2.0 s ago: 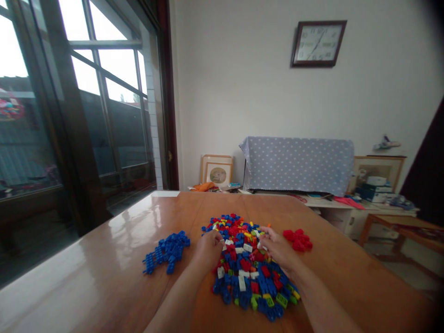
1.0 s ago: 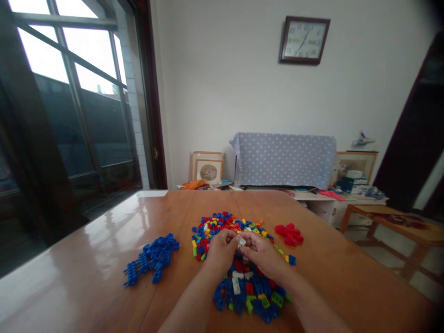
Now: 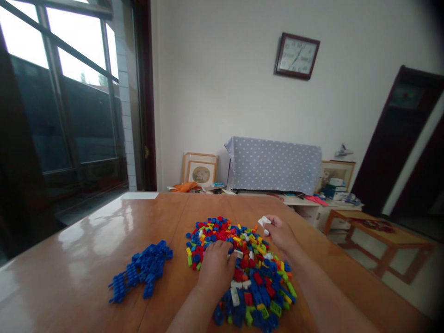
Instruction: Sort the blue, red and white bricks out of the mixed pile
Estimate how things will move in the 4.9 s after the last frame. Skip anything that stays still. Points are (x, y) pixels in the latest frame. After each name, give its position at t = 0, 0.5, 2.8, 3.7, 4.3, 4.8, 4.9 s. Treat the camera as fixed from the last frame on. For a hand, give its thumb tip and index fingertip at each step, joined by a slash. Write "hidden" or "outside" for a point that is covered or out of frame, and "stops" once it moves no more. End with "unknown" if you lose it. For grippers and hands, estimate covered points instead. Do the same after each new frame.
white brick: (264, 222) (254, 216) (253, 225) stops
white brick: hidden (265, 254) (265, 254) (265, 254) (264, 264) (259, 233) (257, 229)
right hand: (263, 224)/(262, 220) (251, 214)/(252, 214) (254, 226)/(255, 226) (252, 234)/(256, 237) (262, 269)/(273, 268) (259, 233)/(262, 236) (259, 231)/(261, 232)

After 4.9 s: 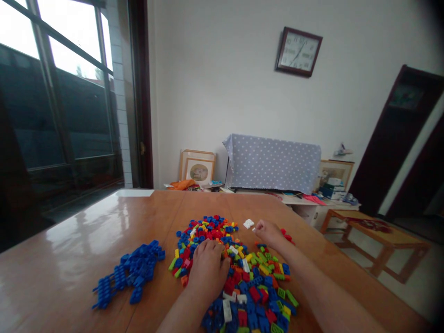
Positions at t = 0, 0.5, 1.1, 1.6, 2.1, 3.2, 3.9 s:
white brick: (246, 265) (246, 265) (246, 265) (245, 263) (254, 227) (251, 230) hidden
white brick: (234, 250) (234, 250) (234, 250) (234, 250) (234, 250) (232, 249) (244, 224)
left hand: (225, 258)/(227, 254) (226, 258)/(226, 256) (230, 257)/(226, 250) (240, 269)/(229, 246) (238, 267)/(230, 247) (229, 264)/(227, 249) (230, 265)/(227, 250)
right hand: (256, 231)/(258, 232) (255, 232)/(254, 234) (249, 240)/(251, 243) (248, 268)/(248, 263) (258, 231)/(257, 230) (236, 253)/(236, 251) (246, 229)/(247, 229)

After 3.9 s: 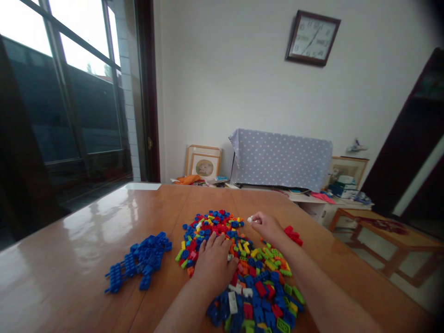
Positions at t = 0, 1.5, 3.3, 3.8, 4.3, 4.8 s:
white brick: hidden (227, 258) hidden hidden (261, 227) hidden
left hand: (235, 259)/(233, 244) (220, 238)/(225, 234) (217, 235)/(221, 233) (211, 232)/(215, 231) (211, 236)/(214, 236) (211, 236)/(214, 237)
right hand: (252, 224)/(252, 225) (246, 236)/(244, 236) unknown

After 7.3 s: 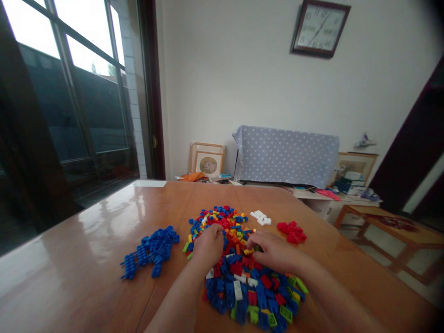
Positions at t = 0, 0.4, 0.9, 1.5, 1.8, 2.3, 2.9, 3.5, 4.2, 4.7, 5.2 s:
long white brick: (238, 290) (238, 290) (238, 290) (238, 290) (246, 271) (257, 244) (257, 245) (254, 248) (254, 244) (254, 241) (253, 245)
white brick: hidden hidden hidden hidden hidden (253, 269) (253, 269) (253, 269) (254, 256) (255, 247) hidden
white brick: hidden hidden hidden hidden hidden (240, 275) (240, 275) (240, 275) (237, 268) (236, 263) (235, 245)
left hand: (220, 233)/(225, 233) (228, 236)/(230, 236) (245, 250)/(251, 247) (223, 233)/(228, 233) (231, 240)/(237, 240) (235, 238)/(241, 239) (233, 258)/(238, 243) (227, 243)/(234, 234) (234, 261)/(234, 262) (234, 265)/(234, 263) (230, 250)/(235, 244)
right hand: (258, 255)/(251, 252) (265, 282)/(253, 243) (256, 273)/(246, 240) (247, 318)/(228, 263) (248, 267)/(235, 249) (260, 240)/(255, 232) (261, 242)/(259, 246) (262, 256)/(255, 250) (249, 275)/(249, 273) (260, 242)/(256, 244) (255, 248)/(254, 245)

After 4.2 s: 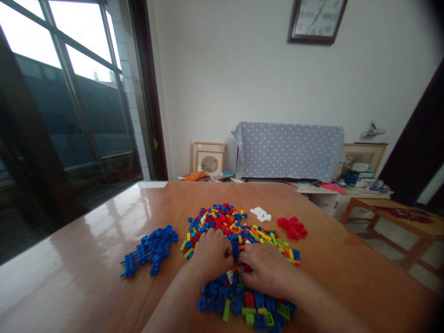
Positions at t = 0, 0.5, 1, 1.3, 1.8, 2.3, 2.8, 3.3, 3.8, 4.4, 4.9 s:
long white brick: (251, 241) (251, 238) (250, 242) (250, 242) (266, 214) (262, 214) hidden hidden hidden hidden hidden
white brick: (232, 265) (230, 260) (229, 243) (231, 241) (231, 230) (228, 229) (231, 232) (231, 230) (264, 209) hidden hidden
white brick: hidden hidden hidden hidden (248, 244) (248, 244) (248, 244) (248, 244) (248, 244) (248, 244) (248, 225)
left hand: (229, 259)/(229, 259) (229, 263)/(230, 261) (226, 248)/(230, 241) (228, 245)/(234, 239) (230, 234)/(234, 226) (228, 234)/(230, 231) (231, 234)/(231, 230) (233, 233)/(232, 230) (228, 227)/(228, 226) (225, 232)/(229, 231) (225, 232)/(229, 231)
right hand: (244, 272)/(245, 270) (255, 238)/(252, 241) (251, 245)/(250, 242) (250, 242)/(249, 242) (268, 216)/(267, 217) (265, 212)/(265, 211) (258, 215)/(256, 217) (234, 234)/(236, 235) (266, 211)/(266, 213) (255, 227)/(255, 229) (250, 228)/(252, 231)

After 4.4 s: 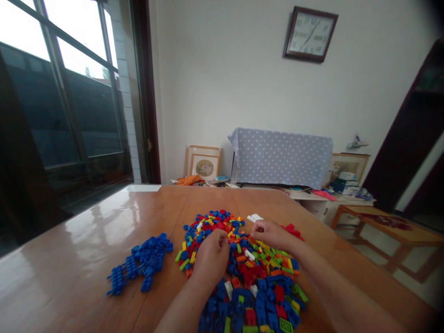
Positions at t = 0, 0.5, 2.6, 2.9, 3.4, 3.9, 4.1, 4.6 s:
white brick: (249, 254) (249, 235) hidden hidden hidden hidden hidden hidden
white brick: (228, 289) (228, 289) (228, 289) (231, 288) (232, 289) (222, 277) hidden hidden
left hand: (225, 242)/(229, 240) (225, 242)/(229, 241) (213, 229)/(215, 231) (219, 228)/(219, 231) (215, 226)/(215, 232) (213, 226)/(213, 234) (210, 226)/(210, 232) (206, 227)/(204, 231)
right hand: (254, 236)/(255, 237) (251, 237)/(252, 240) (243, 282)/(238, 278) (235, 295)/(231, 290) (235, 298)/(234, 292) (220, 284)/(215, 283) (208, 287)/(207, 282) (202, 297)/(201, 290)

